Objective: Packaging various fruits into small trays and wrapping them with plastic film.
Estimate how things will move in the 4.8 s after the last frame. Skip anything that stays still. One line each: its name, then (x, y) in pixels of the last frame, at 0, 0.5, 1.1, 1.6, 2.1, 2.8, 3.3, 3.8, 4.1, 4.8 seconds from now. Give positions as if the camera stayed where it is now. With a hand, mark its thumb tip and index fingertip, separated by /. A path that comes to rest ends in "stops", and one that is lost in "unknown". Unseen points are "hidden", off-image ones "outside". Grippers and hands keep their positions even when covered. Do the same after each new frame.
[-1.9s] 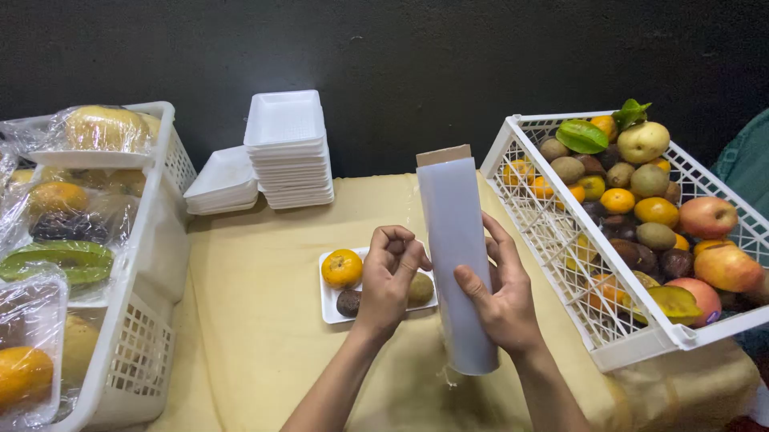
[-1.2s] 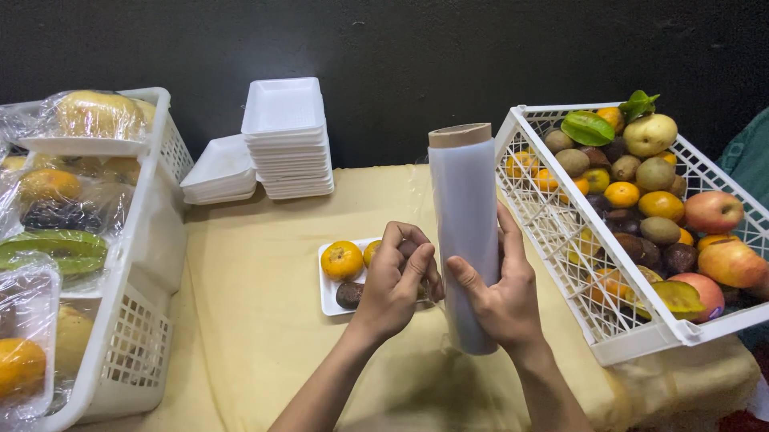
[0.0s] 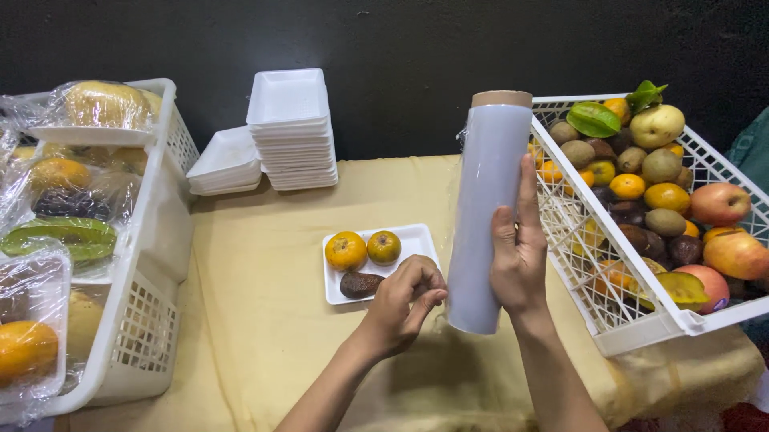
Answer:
roll of plastic film: (488, 212) (482, 211) (489, 205) (487, 199) (487, 199) (476, 202) (477, 216) (471, 228) (468, 231) (479, 238)
left hand: (448, 289)/(437, 292) (436, 289)/(427, 290) (436, 304)/(432, 296) (429, 312)/(430, 302) (440, 264)/(442, 263) (434, 272)/(407, 250) (394, 231)/(402, 193) (360, 239)/(366, 202) (327, 241)/(330, 203) (305, 244)/(305, 205)
right hand: (506, 206)/(531, 157) (501, 208)/(526, 158) (513, 194)/(531, 151) (502, 196)/(529, 152) (481, 205)/(541, 149) (480, 209)/(515, 150) (461, 232)/(513, 157) (444, 234)/(505, 157) (451, 232)/(490, 178) (471, 239)/(515, 176)

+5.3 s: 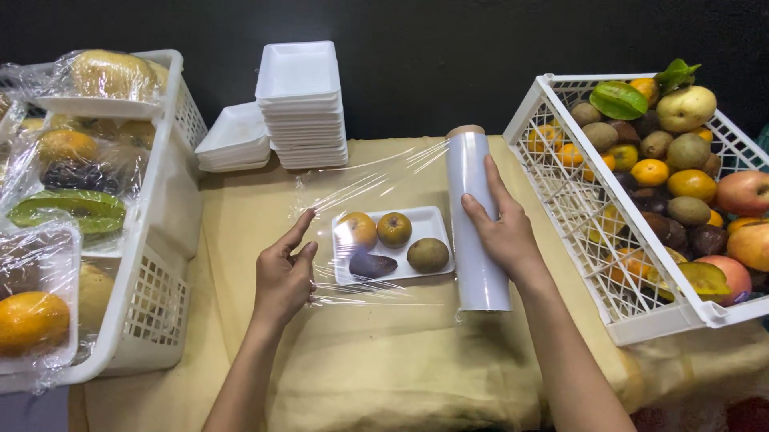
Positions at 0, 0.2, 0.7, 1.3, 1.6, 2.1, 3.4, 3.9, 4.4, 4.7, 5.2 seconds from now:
roll of plastic film: (476, 218) (475, 222) (469, 223) (467, 220) (466, 222) (466, 222) (478, 221) (485, 220) (488, 221) (497, 224) (495, 231)
left hand: (310, 246)/(311, 211) (314, 254)/(314, 224) (321, 266)/(321, 240) (449, 330)/(422, 309) (450, 310)/(446, 300) (425, 307)/(419, 307) (320, 247)/(312, 251) (286, 221)/(307, 224) (285, 225)/(298, 202) (280, 236)/(294, 209) (281, 250)/(289, 224)
right hand: (466, 195)/(490, 157) (462, 197)/(479, 160) (456, 197)/(471, 159) (458, 194)/(475, 154) (457, 196)/(472, 155) (452, 201)/(471, 156) (461, 202)/(493, 160) (470, 206)/(497, 156) (477, 210)/(502, 163) (479, 208)/(494, 172) (483, 216)/(478, 193)

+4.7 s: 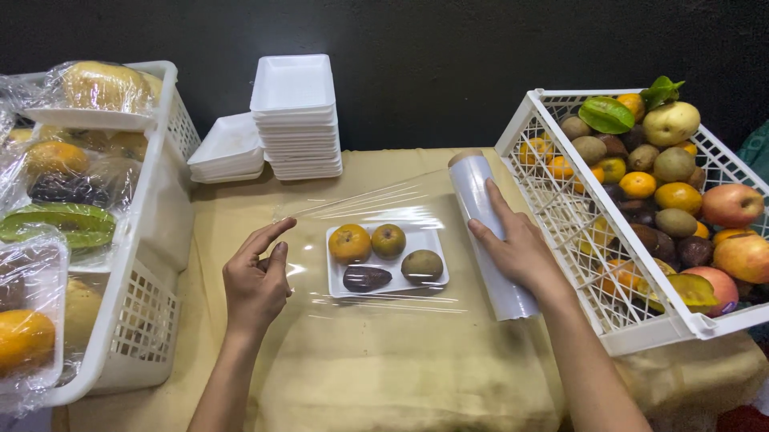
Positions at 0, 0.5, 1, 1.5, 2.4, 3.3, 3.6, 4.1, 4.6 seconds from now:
white foam tray with four fruits: (387, 257) (387, 257) (387, 257) (387, 257) (383, 256) (389, 248) (394, 241) (400, 238) (413, 228)
left hand: (274, 249)/(289, 221) (275, 262)/(283, 236) (287, 286)/(295, 250) (289, 244)/(277, 235) (371, 261)/(326, 236) (351, 249)/(315, 223) (362, 238)/(326, 209) (370, 228)/(351, 213) (363, 221)/(372, 218)
right hand: (473, 220)/(489, 184) (477, 228)/(472, 204) (474, 235)/(470, 203) (471, 232)/(471, 198) (413, 248)/(435, 223) (404, 269)/(435, 212) (410, 266)/(443, 207) (417, 263)/(451, 206) (498, 230)/(509, 206)

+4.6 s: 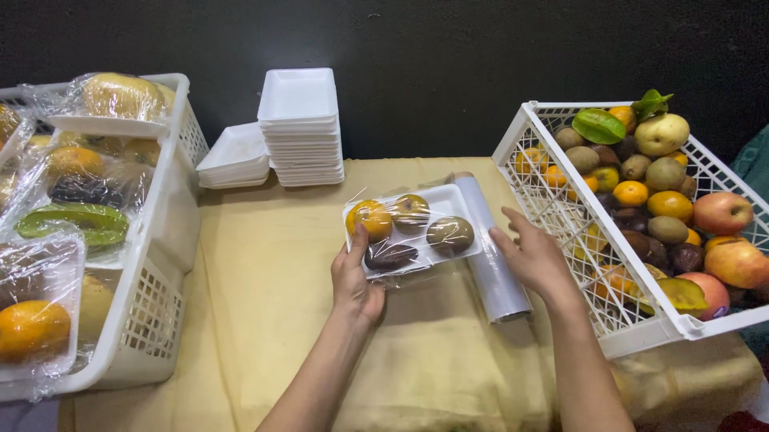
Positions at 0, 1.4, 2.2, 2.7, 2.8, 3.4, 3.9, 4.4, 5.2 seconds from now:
roll of plastic film: (485, 247) (430, 253) (424, 254) (425, 254) (427, 254) (425, 257) (420, 259) (413, 259) (404, 271)
white foam tray with four fruits: (411, 230) (392, 199) (393, 208) (394, 209) (395, 210) (394, 209) (396, 209) (391, 207) (387, 201)
left hand: (362, 223)/(372, 221) (317, 208)/(335, 195) (324, 212)/(341, 205) (325, 214)/(343, 205) (325, 212)/(344, 203) (322, 216)/(341, 205) (323, 215)/(342, 204) (318, 214)/(337, 202) (307, 207)/(330, 194)
right hand: (493, 233)/(503, 211) (451, 238)/(443, 226) (445, 316)/(427, 301) (440, 304)/(453, 310) (439, 305)/(451, 309) (446, 301)/(447, 300) (450, 301)/(442, 309) (441, 308)/(441, 315) (494, 206)/(455, 206)

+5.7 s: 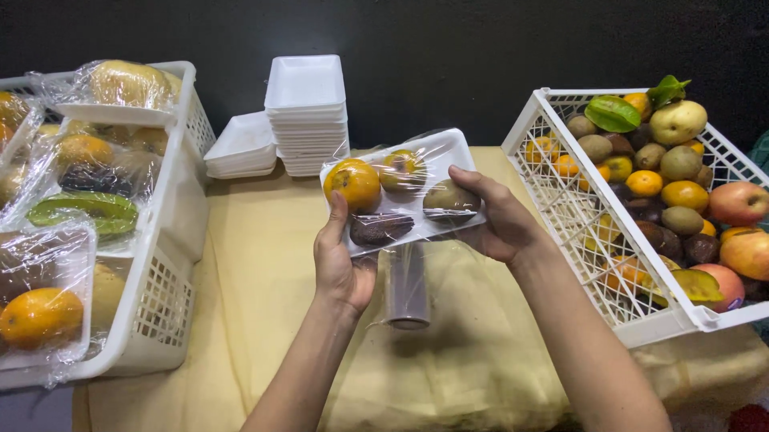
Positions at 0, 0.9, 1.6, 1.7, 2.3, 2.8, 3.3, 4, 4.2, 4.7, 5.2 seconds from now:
roll of plastic film: (407, 264) (398, 269) (355, 239) (351, 240) (315, 209) (332, 197) (334, 204) (367, 210) (379, 211) (435, 208) (478, 226)
white foam tray with four fruits: (404, 193) (416, 192) (463, 201) (467, 206) (441, 228) (381, 244) (380, 254) stops
left hand: (336, 194)/(359, 182) (381, 250)/(363, 241) (349, 234)/(332, 221) (343, 233)/(332, 222) (271, 198)/(324, 198) (316, 195)/(330, 206) (328, 199)/(336, 215) (330, 207)/(351, 199) (359, 229)/(364, 200) (382, 238)/(374, 208) (387, 245)/(379, 216)
right hand: (455, 166)/(427, 185) (469, 173)/(440, 184) (518, 181)/(496, 195) (516, 184)/(496, 198) (469, 210)/(465, 215) (401, 223)/(403, 221) (413, 234)/(431, 233) (359, 191)/(369, 218) (373, 180)/(375, 217) (422, 195)/(432, 211) (457, 227)/(496, 196)

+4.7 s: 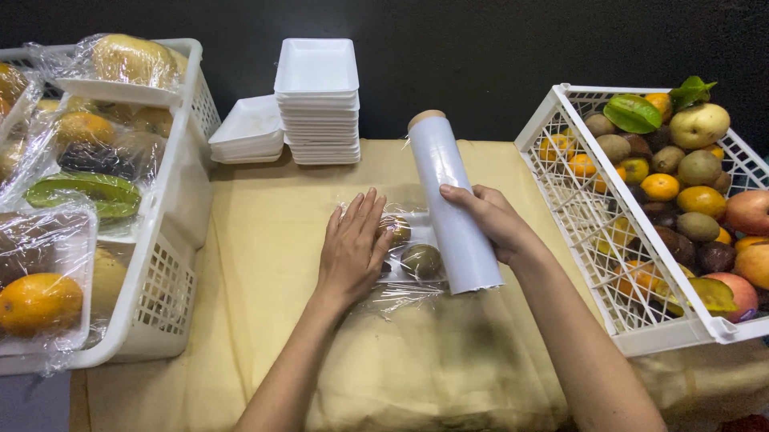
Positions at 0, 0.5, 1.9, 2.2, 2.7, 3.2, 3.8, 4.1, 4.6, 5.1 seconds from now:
roll of plastic film: (453, 203) (495, 224) (518, 236) stops
left hand: (392, 231)/(384, 199) (397, 238)/(389, 208) (480, 239)/(475, 196) (482, 245)/(491, 205) (473, 252)/(504, 254) (475, 246)/(497, 241) (530, 298)/(501, 274) (520, 305)/(500, 278) (491, 294)/(505, 294) (515, 294)/(509, 287)
right hand: (438, 188)/(446, 205) (472, 223)/(511, 192) (514, 226)/(516, 197) (517, 234)/(517, 204) (516, 234)/(514, 210) (521, 237)/(507, 211) (508, 236)/(522, 204) stops

